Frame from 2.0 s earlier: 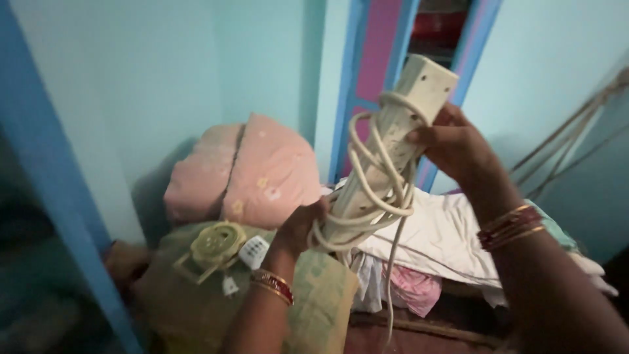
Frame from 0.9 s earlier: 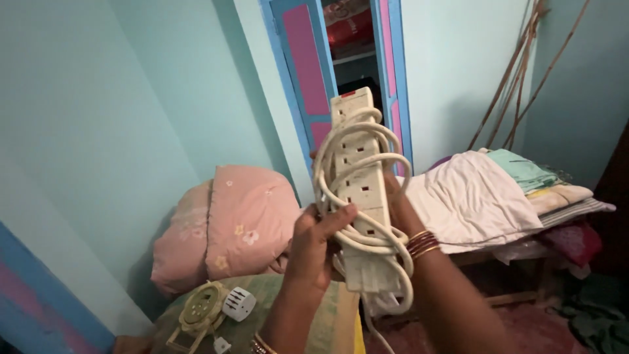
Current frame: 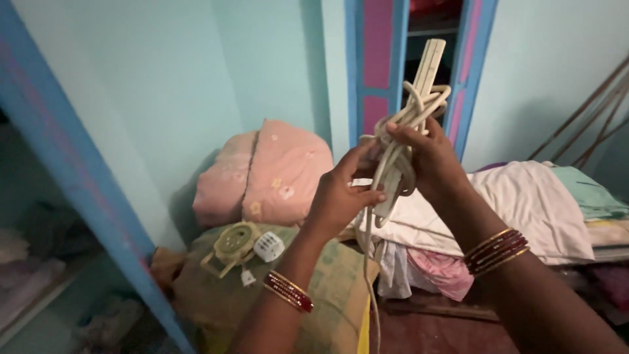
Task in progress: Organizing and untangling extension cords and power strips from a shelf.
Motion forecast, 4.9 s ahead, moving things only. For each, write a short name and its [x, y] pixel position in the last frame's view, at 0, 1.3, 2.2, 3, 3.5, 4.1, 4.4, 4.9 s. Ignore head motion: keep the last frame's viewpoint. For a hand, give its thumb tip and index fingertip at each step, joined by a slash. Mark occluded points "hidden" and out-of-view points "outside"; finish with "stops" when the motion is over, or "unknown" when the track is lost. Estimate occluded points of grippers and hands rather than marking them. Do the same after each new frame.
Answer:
white power strip with cord: [410, 133] [305, 227] [329, 183] [305, 249] [302, 245] [270, 237] stops
left hand: [383, 196]/[374, 140] [333, 298]/[298, 255] [321, 275]/[302, 235] [313, 313]/[294, 274] [300, 297]/[285, 261] [291, 283]/[277, 265] [291, 283]/[278, 266] [293, 284]/[284, 266]
right hand: [394, 127]/[398, 116] [332, 197]/[322, 213] [346, 200]/[355, 200] [306, 256]/[305, 243] [293, 236]/[288, 214] [270, 200]/[265, 186] [259, 208]/[252, 192] [266, 214]/[251, 191]

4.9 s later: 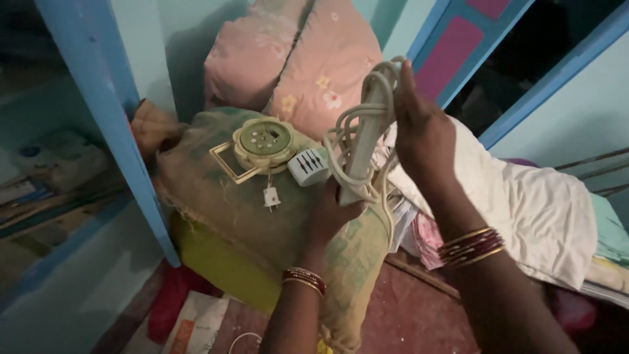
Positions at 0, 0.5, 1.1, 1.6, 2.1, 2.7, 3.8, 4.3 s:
white power strip with cord: [367, 135] [350, 134] [343, 155] [363, 165] [384, 193] [370, 156] [461, 207] outside
left hand: [366, 203]/[357, 176] [345, 199]/[343, 178] [317, 208]/[321, 192] [334, 211]/[337, 197] [327, 224]/[329, 207] [386, 211]/[391, 187] [462, 206]/[471, 205] outside
right hand: [396, 108]/[403, 64] [364, 184]/[374, 150] [378, 200]/[394, 177] [389, 212]/[392, 199] [628, 144]/[594, 148] [501, 275]/[503, 249] [550, 281]/[549, 274] [584, 251]/[586, 215]

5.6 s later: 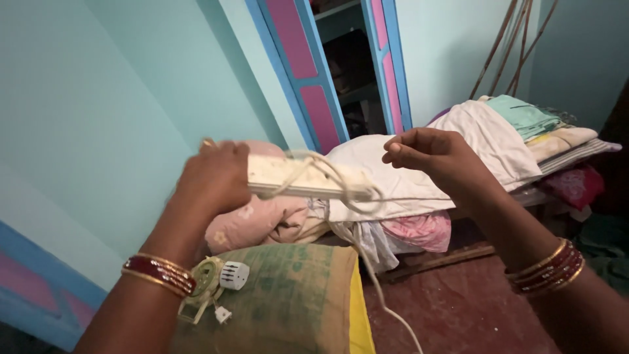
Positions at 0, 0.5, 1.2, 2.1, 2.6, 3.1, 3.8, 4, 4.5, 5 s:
white power strip with cord: [293, 176] [320, 219] [339, 123] [373, 216] [364, 275] [384, 304] [363, 147] [338, 144] [337, 173] [358, 252]
left hand: [237, 193]/[241, 171] [223, 229]/[245, 222] [354, 211]/[367, 179] [328, 216]/[337, 192] [336, 244]/[335, 232] [347, 274]/[353, 259] [317, 171]/[297, 159] [316, 168]/[289, 156] [318, 184]/[293, 171] [333, 221]/[334, 201]
right hand: [394, 151]/[389, 151] [409, 146]/[400, 148] [334, 147]/[338, 93] [377, 234]/[356, 196] [381, 255]/[370, 233] [385, 237]/[382, 238] [340, 230]/[334, 209] [333, 221]/[335, 214] [341, 219]/[337, 212] [368, 213]/[354, 204]

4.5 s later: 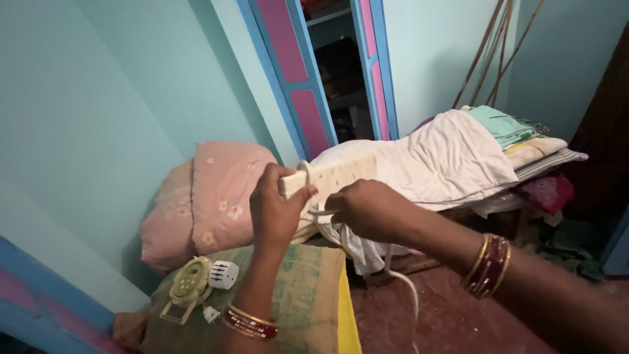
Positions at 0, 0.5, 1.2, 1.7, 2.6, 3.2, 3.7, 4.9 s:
white power strip with cord: [332, 177] [353, 255] [406, 271] [294, 141] [299, 148] [312, 138] [328, 164] [271, 188]
left hand: [314, 187]/[289, 174] [329, 224]/[329, 205] [298, 247]/[304, 232] [267, 209]/[267, 202] [305, 211]/[279, 194] [279, 187]/[260, 164] [299, 186]/[300, 161] [240, 184]/[242, 158]
right hand: [336, 223]/[332, 215] [363, 216]/[349, 208] [353, 243]/[330, 224] [300, 190]/[284, 185] [316, 200]/[319, 195] [316, 185]/[320, 176] [301, 184]/[299, 160] [293, 225]/[288, 174]

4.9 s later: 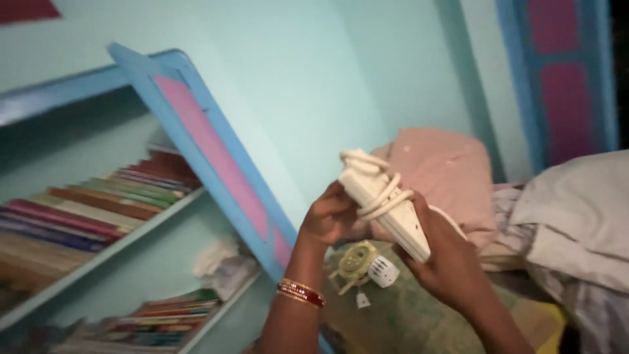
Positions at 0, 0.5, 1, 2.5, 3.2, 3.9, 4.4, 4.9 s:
white power strip with cord: [385, 206] [422, 266] [447, 266] [492, 191] [477, 203] [569, 316] [496, 214] [480, 214]
left hand: [350, 198]/[365, 169] [389, 274]/[360, 207] [416, 261]/[409, 228] [497, 198]/[454, 178] [467, 234]/[471, 197] [499, 303]/[520, 236] [475, 232]/[471, 199] [459, 236]/[446, 211]
right hand: [400, 252]/[412, 195] [425, 266]/[398, 231] [458, 271]/[459, 222] [478, 274]/[474, 261] [484, 246]/[481, 240] [522, 258]/[521, 231] [461, 260]/[448, 222] [457, 264]/[437, 228]

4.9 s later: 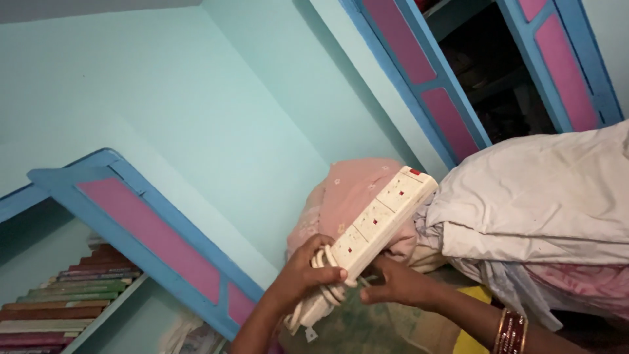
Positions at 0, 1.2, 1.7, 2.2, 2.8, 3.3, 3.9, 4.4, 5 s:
white power strip with cord: [366, 243] [342, 288] [389, 291] [349, 245] [361, 257] [370, 293] [376, 335] [382, 319] [396, 287]
left hand: [341, 272]/[338, 249] [315, 304]/[317, 276] [322, 315]/[358, 260] [322, 266]/[336, 249] [315, 264]/[297, 220] [364, 294]/[303, 280] [358, 320]/[342, 292] [373, 315]/[355, 289] [375, 338]/[370, 328]
right hand: [358, 294]/[347, 262] [374, 262]/[363, 253] [364, 281]/[372, 268] [364, 244]/[354, 246] [336, 268]/[336, 250] [371, 305]/[364, 296] outside [369, 315]/[373, 272] [391, 258]/[392, 258]

